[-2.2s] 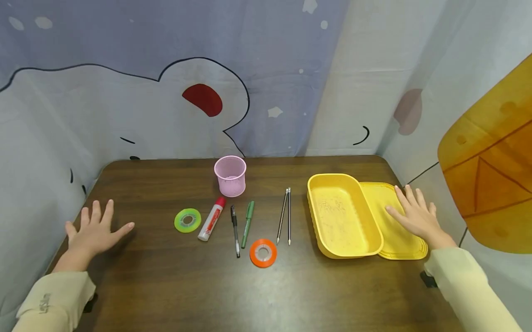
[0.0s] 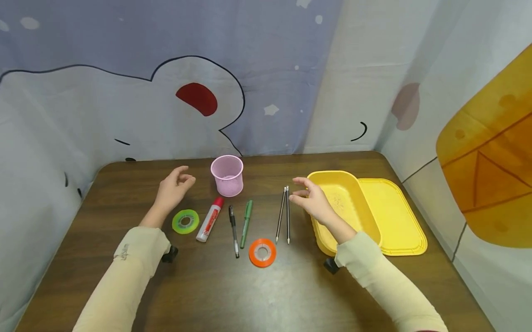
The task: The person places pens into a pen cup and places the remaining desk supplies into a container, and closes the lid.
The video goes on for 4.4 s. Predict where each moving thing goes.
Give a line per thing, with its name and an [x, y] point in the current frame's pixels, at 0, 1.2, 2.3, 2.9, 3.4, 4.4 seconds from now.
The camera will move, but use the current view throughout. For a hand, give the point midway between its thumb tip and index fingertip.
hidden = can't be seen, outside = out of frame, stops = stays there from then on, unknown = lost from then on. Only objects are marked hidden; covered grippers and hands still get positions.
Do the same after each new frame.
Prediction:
left hand: [190, 172] [206, 169] [212, 170] stops
right hand: [288, 188] [278, 194] [278, 195] [277, 193] [276, 195] [275, 199]

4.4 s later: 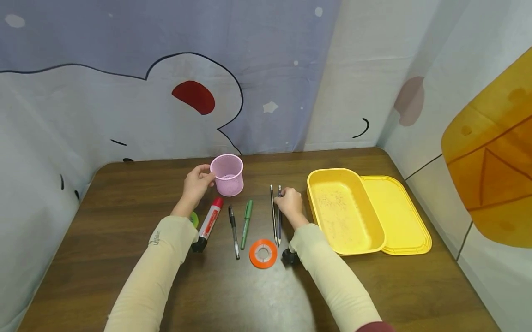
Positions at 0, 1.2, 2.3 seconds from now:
dark pencil with white eraser: [280, 215] [272, 192] [259, 152]
right hand: [276, 198] [275, 172] [272, 141]

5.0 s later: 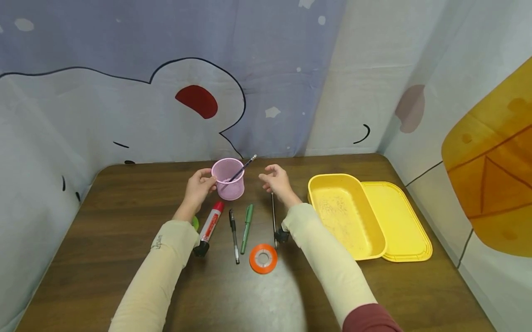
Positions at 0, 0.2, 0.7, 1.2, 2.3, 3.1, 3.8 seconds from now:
dark pencil with white eraser: [274, 218] [274, 218] [274, 218] [274, 219] [276, 219] [272, 212] [264, 184]
right hand: [259, 173] [261, 178] [266, 185] [267, 192] [269, 197] [270, 186] [271, 162]

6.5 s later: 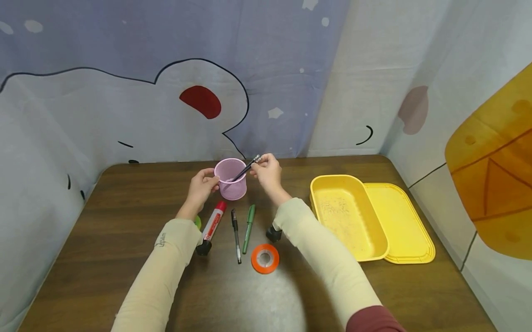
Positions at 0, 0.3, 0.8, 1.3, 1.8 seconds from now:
right hand: [253, 163] [252, 166] [253, 167] [254, 174] [252, 189]

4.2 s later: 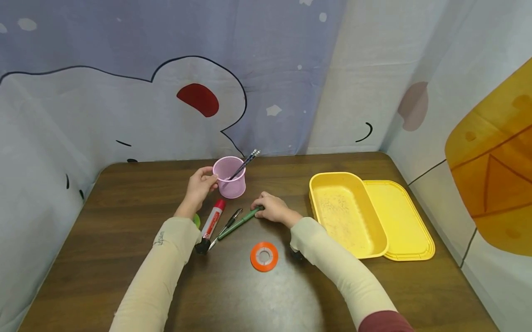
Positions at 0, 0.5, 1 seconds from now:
green pen: [239, 223] [242, 219] [244, 205]
right hand: [251, 212] [255, 209] [259, 197]

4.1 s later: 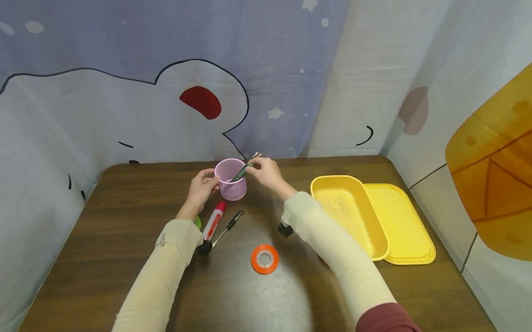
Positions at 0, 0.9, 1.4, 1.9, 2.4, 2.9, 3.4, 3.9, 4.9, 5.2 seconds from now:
right hand: [245, 168] [239, 168] [241, 169] [246, 179] [241, 198] [237, 211] [236, 216] [238, 218] stops

